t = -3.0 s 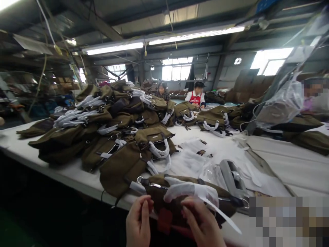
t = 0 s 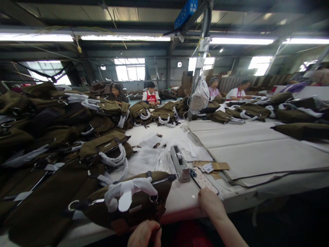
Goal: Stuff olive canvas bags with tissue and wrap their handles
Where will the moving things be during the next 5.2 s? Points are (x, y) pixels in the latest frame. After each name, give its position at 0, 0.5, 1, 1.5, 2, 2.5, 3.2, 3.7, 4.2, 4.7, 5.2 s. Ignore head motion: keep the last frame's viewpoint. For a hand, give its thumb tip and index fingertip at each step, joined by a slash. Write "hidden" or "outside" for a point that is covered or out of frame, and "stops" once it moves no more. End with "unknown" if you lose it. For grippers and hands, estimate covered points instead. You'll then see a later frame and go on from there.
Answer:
brown bag charm with tassel: (160, 210) (160, 210) (160, 210) (160, 213) (162, 213) (162, 216) (160, 221) (160, 220) (162, 220) (157, 217) (159, 218)

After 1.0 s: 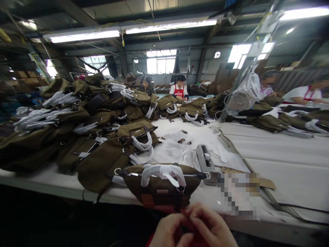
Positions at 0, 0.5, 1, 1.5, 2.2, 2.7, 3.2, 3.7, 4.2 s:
brown bag charm with tassel: (181, 202) (183, 205) (185, 205) (184, 208) (182, 212) (182, 211) (185, 211) (181, 207) (181, 209)
right hand: (192, 215)/(193, 224) (185, 206)/(187, 213) (188, 208)/(188, 215) (190, 210)/(191, 218) (189, 202)/(186, 206) (183, 200)/(181, 204) (185, 197)/(185, 205) (187, 207)/(180, 201) (187, 202)/(186, 213)

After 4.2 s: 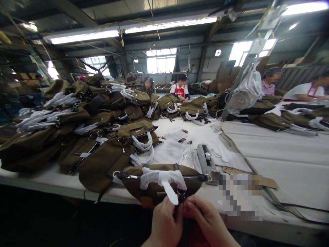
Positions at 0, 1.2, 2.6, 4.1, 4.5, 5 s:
brown bag charm with tassel: (181, 209) (183, 209) (181, 205) (182, 196) (182, 200) (187, 211)
left hand: (178, 205)/(180, 199) (180, 202)/(182, 199) (173, 190)/(172, 190) (178, 192)/(180, 187) (173, 184)/(175, 183) (188, 189)/(188, 195)
right hand: (187, 202)/(186, 214) (186, 204)/(187, 213) (185, 194)/(185, 191) (184, 185)/(182, 190) (193, 191)/(193, 194) (194, 190)/(192, 197)

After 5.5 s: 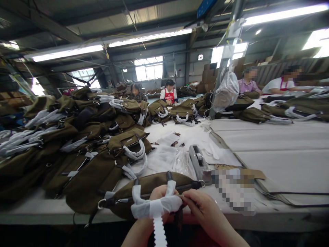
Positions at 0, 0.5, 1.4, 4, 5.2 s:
brown bag charm with tassel: (179, 216) (178, 219) (176, 205) (174, 201) (172, 217)
white tissue sheet: hidden hidden hidden (245, 138) (177, 235)
left hand: (180, 196)/(177, 204) (178, 199)/(177, 206) (168, 189)/(169, 190) (178, 205)/(176, 201) (174, 214)/(174, 219)
right hand: (182, 197)/(183, 207) (182, 198)/(185, 210) (181, 186)/(182, 196) (242, 156)/(245, 151) (177, 206)/(171, 202)

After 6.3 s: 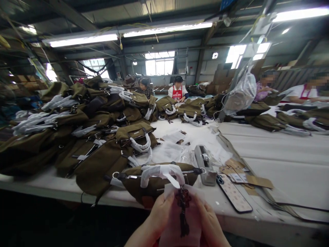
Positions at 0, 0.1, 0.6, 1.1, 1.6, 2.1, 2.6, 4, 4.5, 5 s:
brown bag charm with tassel: (184, 203) (184, 203) (183, 204) (180, 212) (175, 203) (172, 209) (169, 213) hidden hidden hidden
white tissue sheet: (181, 220) (182, 220) (183, 221) (182, 222) (179, 217) (175, 219) (172, 216) (177, 207) (177, 203) (178, 199)
left hand: (175, 191)/(181, 194) (178, 193)/(182, 193) (179, 195)/(179, 195) (181, 199)/(179, 192) (183, 206)/(179, 188) (178, 205)/(180, 192) (174, 206)/(178, 195) (185, 198)/(182, 198) unknown
right hand: (194, 194)/(186, 193) (193, 196)/(188, 192) (193, 205)/(194, 206) (179, 200)/(182, 206) (180, 197)/(175, 199) (180, 194)/(175, 193) (178, 194)/(176, 199) (179, 187)/(176, 196) (219, 166)/(217, 170) (217, 176)/(215, 180)

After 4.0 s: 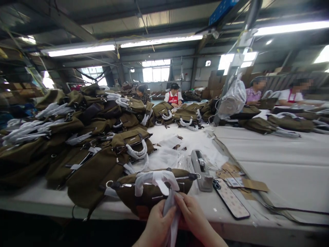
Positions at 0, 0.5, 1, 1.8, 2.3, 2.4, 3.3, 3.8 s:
white tissue sheet: (172, 216) (172, 211) (173, 207) (170, 222) (168, 224) stops
right hand: (174, 194)/(172, 204) (213, 171)/(212, 175) (212, 181)/(210, 185) (201, 197)/(200, 203) (174, 197)/(180, 209) (173, 196)/(182, 210) (176, 202)/(180, 213) (173, 199)/(184, 214)

